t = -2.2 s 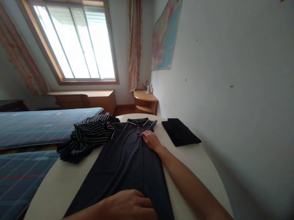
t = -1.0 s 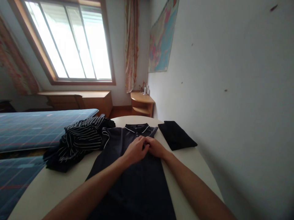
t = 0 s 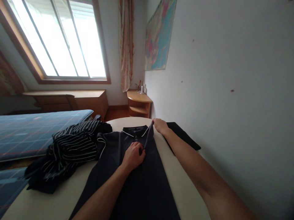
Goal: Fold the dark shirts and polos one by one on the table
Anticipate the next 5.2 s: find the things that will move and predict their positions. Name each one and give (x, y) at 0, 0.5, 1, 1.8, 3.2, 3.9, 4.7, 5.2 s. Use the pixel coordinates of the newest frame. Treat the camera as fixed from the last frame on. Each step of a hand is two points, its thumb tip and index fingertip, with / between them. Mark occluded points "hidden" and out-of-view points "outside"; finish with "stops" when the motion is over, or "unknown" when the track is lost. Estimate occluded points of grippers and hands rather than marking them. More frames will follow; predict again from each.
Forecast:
dark navy polo shirt with white trim: (130, 173) (128, 171) (130, 171) (131, 172) (132, 172) (141, 168) (138, 172) (138, 174)
left hand: (143, 150)/(143, 151) (142, 151)/(144, 148) (142, 150)/(143, 146) (141, 154)/(145, 143) (142, 152)/(145, 142) (147, 138)/(149, 133) (126, 158)/(126, 150) (112, 149)/(109, 144)
right hand: (154, 123)/(152, 124) (146, 124)/(145, 126) (147, 128)/(145, 126) (149, 127)/(150, 125) (146, 144)/(144, 136) (150, 159)/(150, 146) (149, 164)/(149, 149) (153, 169)/(152, 152)

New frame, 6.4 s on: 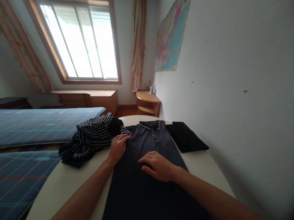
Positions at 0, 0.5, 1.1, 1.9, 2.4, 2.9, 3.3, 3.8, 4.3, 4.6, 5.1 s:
dark navy polo shirt with white trim: (148, 165) (146, 162) (146, 162) (145, 161) (146, 160) (146, 159) (146, 159) (145, 160) (146, 160) (145, 161) (145, 163)
left hand: (125, 141)/(132, 138) (129, 146)/(132, 144) (128, 143)/(131, 141) (129, 144)/(133, 141) (129, 143)/(130, 139) (130, 143)/(130, 139) (130, 144)/(130, 139) (123, 141)/(125, 138) (120, 144)/(122, 140) (120, 143)/(123, 142) (120, 143)/(121, 142)
right hand: (142, 169)/(138, 162) (130, 130)/(132, 126) (135, 126)/(135, 127) (135, 121)/(137, 122) (140, 122)/(138, 121) (140, 120)/(140, 121) (138, 123)/(136, 120) (133, 122)/(137, 126) (129, 124)/(129, 122) (133, 127)/(136, 126) (139, 134)/(141, 134)

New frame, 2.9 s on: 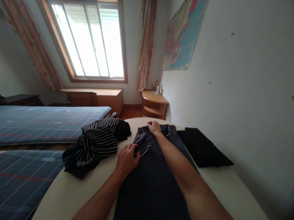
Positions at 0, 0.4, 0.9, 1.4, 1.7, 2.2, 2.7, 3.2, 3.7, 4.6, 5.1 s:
dark navy polo shirt with white trim: (155, 171) (155, 171) (155, 172) (155, 172) (155, 173) (155, 176) (155, 175) (155, 175) (156, 175) (170, 177) (169, 175)
left hand: (138, 152)/(139, 147) (138, 152)/(138, 146) (130, 149)/(132, 145) (126, 151)/(129, 147) (127, 151)/(130, 149) (127, 151)/(127, 149) (127, 151)/(126, 152) (130, 150)/(128, 150) (134, 155)/(133, 154) (159, 153)/(161, 150) (164, 162)/(165, 153)
right hand: (149, 124)/(148, 124) (146, 127)/(144, 124) (140, 127)/(144, 131) (136, 128)/(136, 125) (141, 132)/(143, 131) (148, 141)/(150, 140) (131, 154)/(132, 142) (135, 146)/(134, 141) (132, 140)/(134, 133) (152, 133)/(147, 126) (159, 138)/(155, 134)

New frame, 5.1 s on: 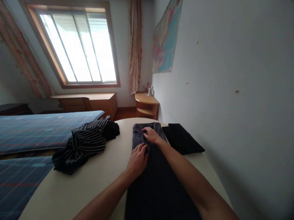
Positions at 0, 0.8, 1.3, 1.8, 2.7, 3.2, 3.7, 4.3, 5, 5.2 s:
dark navy polo shirt with white trim: (152, 164) (146, 162) (146, 165) (146, 166) (147, 166) (148, 166) (148, 165) (148, 164) (148, 170) (149, 169)
left hand: (146, 154)/(148, 146) (136, 170)/(144, 172) (128, 197)/(136, 200) (123, 199)/(130, 202) outside outside outside outside (137, 188)/(144, 171) (138, 165)/(142, 154)
right hand: (144, 134)/(141, 131) (147, 142)/(145, 139) (146, 146)/(142, 144) (144, 147)/(142, 145) (145, 146)/(142, 144) (146, 142)/(143, 141) (149, 143)/(146, 140) (149, 141)/(147, 139) (145, 145)/(146, 146) (145, 146)/(146, 145)

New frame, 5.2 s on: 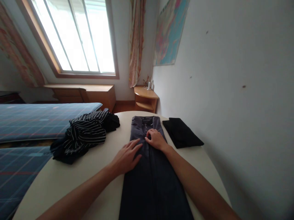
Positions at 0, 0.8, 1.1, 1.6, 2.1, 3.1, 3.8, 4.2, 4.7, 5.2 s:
dark navy polo shirt with white trim: (150, 160) (147, 156) (147, 156) (147, 156) (147, 153) (147, 150) (147, 153) (147, 153) (147, 156) (147, 157)
left hand: (139, 156)/(143, 145) (137, 147)/(138, 137) (137, 148)/(138, 137) (137, 148)/(138, 136) (137, 148)/(138, 137) (135, 141)/(136, 135) (144, 195)/(154, 178) outside outside outside
right hand: (146, 138)/(147, 137) (136, 118)/(137, 116) (131, 117)/(134, 118) (133, 116)/(133, 116) (130, 126)/(135, 121) (140, 139)/(146, 130) (150, 161)/(153, 148) (151, 160)/(152, 149) (151, 169)/(148, 155) (153, 202)/(150, 176)

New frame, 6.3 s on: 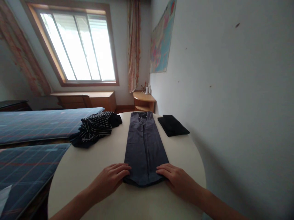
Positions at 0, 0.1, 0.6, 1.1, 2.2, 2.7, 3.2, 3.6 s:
dark navy polo shirt with white trim: (144, 140) (144, 140) (143, 138) (143, 137) (143, 143) (142, 148) (140, 163) (141, 157)
left hand: (121, 176)/(129, 176) (122, 177)/(131, 177) (125, 145)/(128, 142) (130, 144)/(132, 141) (130, 135)/(131, 133) (133, 142)/(133, 141) (128, 155)/(129, 155) (128, 138)/(129, 137)
right hand: (169, 177)/(156, 173) (169, 177)/(155, 175) (163, 144)/(156, 141) (153, 143)/(151, 141) (151, 135)/(150, 134) (149, 142)/(149, 140) (151, 152)/(150, 152) (150, 137)/(149, 136)

